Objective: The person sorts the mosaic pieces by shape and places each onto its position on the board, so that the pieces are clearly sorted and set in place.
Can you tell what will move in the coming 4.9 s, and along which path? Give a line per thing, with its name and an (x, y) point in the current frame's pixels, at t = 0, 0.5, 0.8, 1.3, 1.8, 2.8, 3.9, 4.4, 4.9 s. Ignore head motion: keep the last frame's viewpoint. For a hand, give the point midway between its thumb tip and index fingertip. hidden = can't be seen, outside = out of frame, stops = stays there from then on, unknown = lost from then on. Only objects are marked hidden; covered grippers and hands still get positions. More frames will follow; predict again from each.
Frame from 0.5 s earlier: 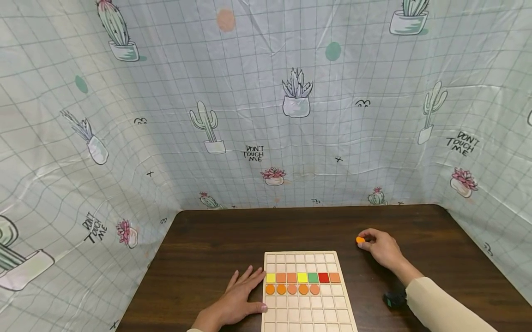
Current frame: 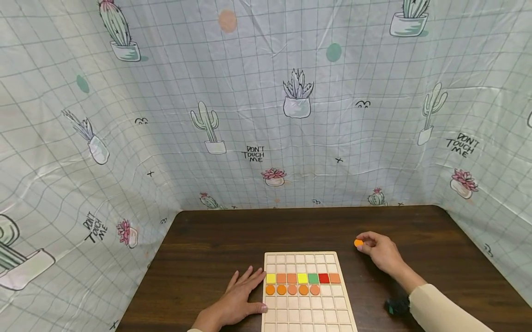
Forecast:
round orange mosaic piece: (358, 243) (353, 246) (350, 248) (346, 255) (345, 260) (344, 265) (330, 285) (326, 288) (326, 289)
right hand: (357, 241) (353, 244) (349, 246) (346, 252) (345, 257) (344, 262) (330, 284) (326, 286) (327, 287)

